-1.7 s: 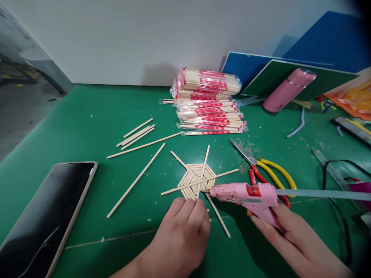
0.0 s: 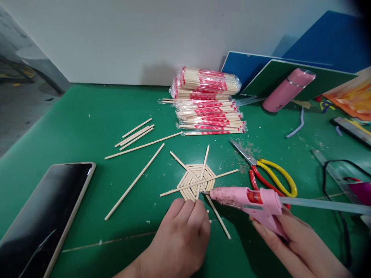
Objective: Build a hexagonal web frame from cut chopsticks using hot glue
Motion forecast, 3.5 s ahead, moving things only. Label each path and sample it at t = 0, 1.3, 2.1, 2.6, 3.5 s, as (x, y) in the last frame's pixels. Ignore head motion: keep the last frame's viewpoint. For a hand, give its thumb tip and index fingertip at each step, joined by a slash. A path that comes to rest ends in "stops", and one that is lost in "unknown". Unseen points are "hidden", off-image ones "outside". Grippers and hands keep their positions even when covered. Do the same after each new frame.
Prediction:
left hand: (201, 226)/(203, 227) (202, 225)/(206, 221) (203, 223)/(205, 221) (203, 223)/(205, 218) (201, 223)/(207, 217)
right hand: (258, 231)/(252, 219) (257, 232)/(246, 204) (256, 229)/(245, 204) (261, 230)/(249, 205) (262, 232)/(254, 211)

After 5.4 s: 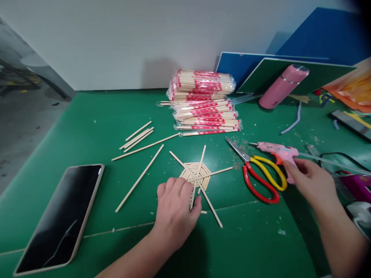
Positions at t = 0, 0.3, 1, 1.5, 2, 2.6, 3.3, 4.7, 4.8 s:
left hand: (195, 194)/(192, 195) (194, 195)/(192, 196) (190, 196)/(194, 195) (193, 196)/(194, 197) (194, 195)/(194, 197) (193, 195)/(195, 197) (193, 194)/(195, 193) (189, 185)/(199, 175) (188, 184)/(200, 176)
right hand: (284, 162)/(289, 162) (223, 188)/(218, 182) (200, 191)/(198, 195) (202, 191)/(200, 191) (200, 192)/(198, 196) (201, 190)/(197, 193) (206, 192)/(204, 190) (203, 188)/(204, 188) (203, 187)/(204, 188)

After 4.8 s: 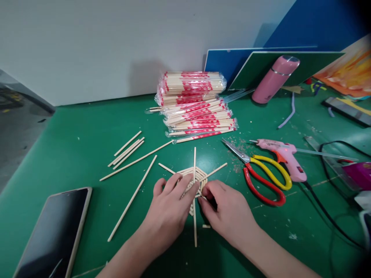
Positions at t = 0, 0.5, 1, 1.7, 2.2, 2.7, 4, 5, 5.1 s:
left hand: (188, 198)/(200, 186) (186, 196)/(202, 185) (191, 196)/(201, 188) (187, 198)/(202, 186) (188, 197)/(202, 187) (189, 197)/(202, 189) (189, 198)/(203, 187) (199, 193)/(203, 186) (198, 195)/(203, 186)

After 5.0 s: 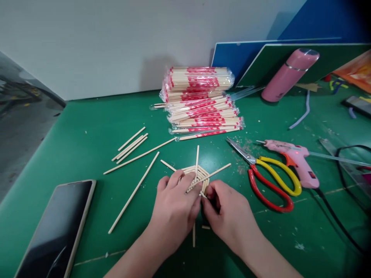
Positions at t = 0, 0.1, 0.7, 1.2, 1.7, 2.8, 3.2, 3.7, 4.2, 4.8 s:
short cut chopstick piece: (202, 195) (203, 194) (200, 193) (201, 193) (202, 194) (199, 196) (199, 196) (198, 195) (198, 195) (195, 196)
left hand: (199, 193)/(204, 186) (198, 194)/(204, 185) (196, 195)/(204, 186) (196, 193)/(205, 189) (196, 195)/(206, 186) (192, 198)/(206, 188) (190, 199)/(205, 187) (190, 199)/(204, 187) (191, 201)/(202, 188) (192, 202)/(202, 187)
right hand: (207, 199)/(209, 200) (207, 198)/(209, 200) (206, 198)/(208, 201) (206, 197)/(207, 199) (208, 198)/(207, 199) (207, 199)/(206, 199) (208, 199)/(207, 200) (206, 198)/(205, 199) (206, 199)/(204, 198) (203, 202)/(197, 202)

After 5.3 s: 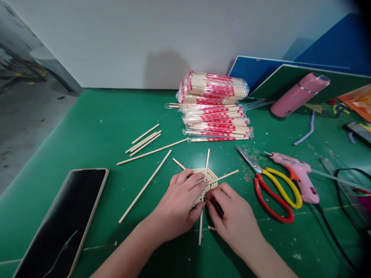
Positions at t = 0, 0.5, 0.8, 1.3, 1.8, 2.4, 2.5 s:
left hand: (203, 200)/(211, 187) (201, 201)/(211, 188) (200, 201)/(211, 185) (206, 203)/(210, 204) (205, 201)/(211, 206) (202, 196)/(207, 196) (202, 195)/(206, 195)
right hand: (211, 202)/(207, 203) (214, 203)/(211, 207) (211, 203)/(207, 205) (220, 203)/(215, 206) (217, 205)/(211, 207) (279, 193)/(279, 182) (276, 193)/(276, 181)

